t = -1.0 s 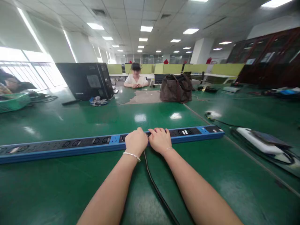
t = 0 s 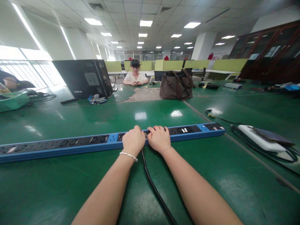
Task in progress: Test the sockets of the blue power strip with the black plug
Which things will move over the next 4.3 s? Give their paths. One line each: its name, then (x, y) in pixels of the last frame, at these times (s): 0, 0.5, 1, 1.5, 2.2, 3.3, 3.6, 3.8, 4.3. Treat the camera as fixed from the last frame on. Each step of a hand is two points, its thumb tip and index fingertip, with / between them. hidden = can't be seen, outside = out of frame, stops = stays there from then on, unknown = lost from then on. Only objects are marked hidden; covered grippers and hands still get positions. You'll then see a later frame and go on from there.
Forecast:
black plug with cable: (140, 134) (140, 134) (140, 134) (140, 134) (126, 120) (109, 136) stops
left hand: (142, 131)/(139, 132) (142, 131)/(139, 131) (141, 131)/(139, 132) (141, 131)/(139, 131) (127, 119)/(126, 119) (114, 134)/(112, 134) stops
right hand: (150, 133)/(148, 129) (150, 133)/(148, 129) (150, 133)/(148, 129) (150, 133)/(148, 129) (150, 133)/(148, 129) (151, 133)/(148, 129) (150, 133)/(148, 129) (150, 133)/(148, 128) (138, 142)/(141, 130)

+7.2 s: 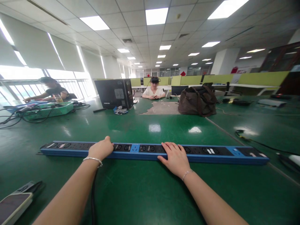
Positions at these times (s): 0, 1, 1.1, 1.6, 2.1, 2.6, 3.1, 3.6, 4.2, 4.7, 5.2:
black plug with cable: (107, 146) (108, 146) (108, 146) (108, 146) (107, 146) (79, 134) (79, 140) (70, 142) stops
left hand: (112, 143)/(109, 144) (113, 143)/(110, 145) (112, 143)/(110, 145) (112, 142)/(109, 145) (112, 141)/(108, 146) (79, 130)/(74, 135) (82, 136)/(76, 139) (74, 140)/(68, 143) (76, 140)/(70, 143) stops

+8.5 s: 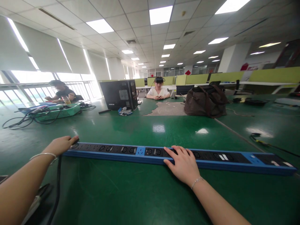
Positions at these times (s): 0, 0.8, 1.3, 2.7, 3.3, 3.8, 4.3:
black plug with cable: (74, 141) (114, 145) (114, 146) (113, 148) (117, 143) (138, 148) (137, 150)
left hand: (77, 138)/(74, 142) (114, 145)/(114, 146) (115, 147)/(115, 148) (118, 147)/(116, 148) (119, 138)/(115, 144) (142, 143)/(135, 151) (143, 145)/(136, 149)

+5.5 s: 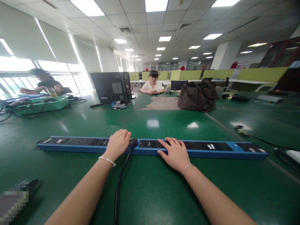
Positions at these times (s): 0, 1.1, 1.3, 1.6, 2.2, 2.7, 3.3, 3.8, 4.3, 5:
black plug with cable: (133, 143) (133, 141) (131, 132) (163, 137) (162, 141) (160, 141) stops
left hand: (130, 133)/(129, 138) (130, 147)/(135, 141) (131, 148)/(134, 141) (136, 149)/(136, 139) (136, 150)/(135, 139) (136, 149)/(135, 139) (137, 149)/(135, 139) (157, 149)/(158, 141) stops
right hand: (160, 151)/(159, 141) (131, 142)/(134, 140) (129, 135)/(131, 129) (162, 135)/(161, 133) (160, 141)/(160, 138) (158, 142)/(159, 140) stops

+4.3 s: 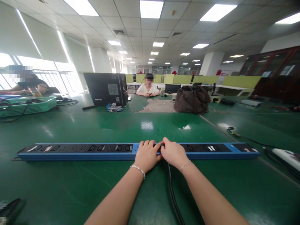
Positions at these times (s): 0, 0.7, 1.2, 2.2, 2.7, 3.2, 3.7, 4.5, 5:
black plug with cable: (165, 146) (165, 147) (172, 133) (204, 146) (203, 146) (202, 147) (201, 146) (202, 146) (220, 135)
right hand: (164, 146)/(163, 145) (164, 146)/(162, 144) (172, 132)/(169, 130) (203, 146)/(201, 144) (200, 146)/(199, 145) (200, 145)/(198, 146) (200, 145)/(198, 145) (200, 146)/(198, 144) (220, 137)/(217, 134)

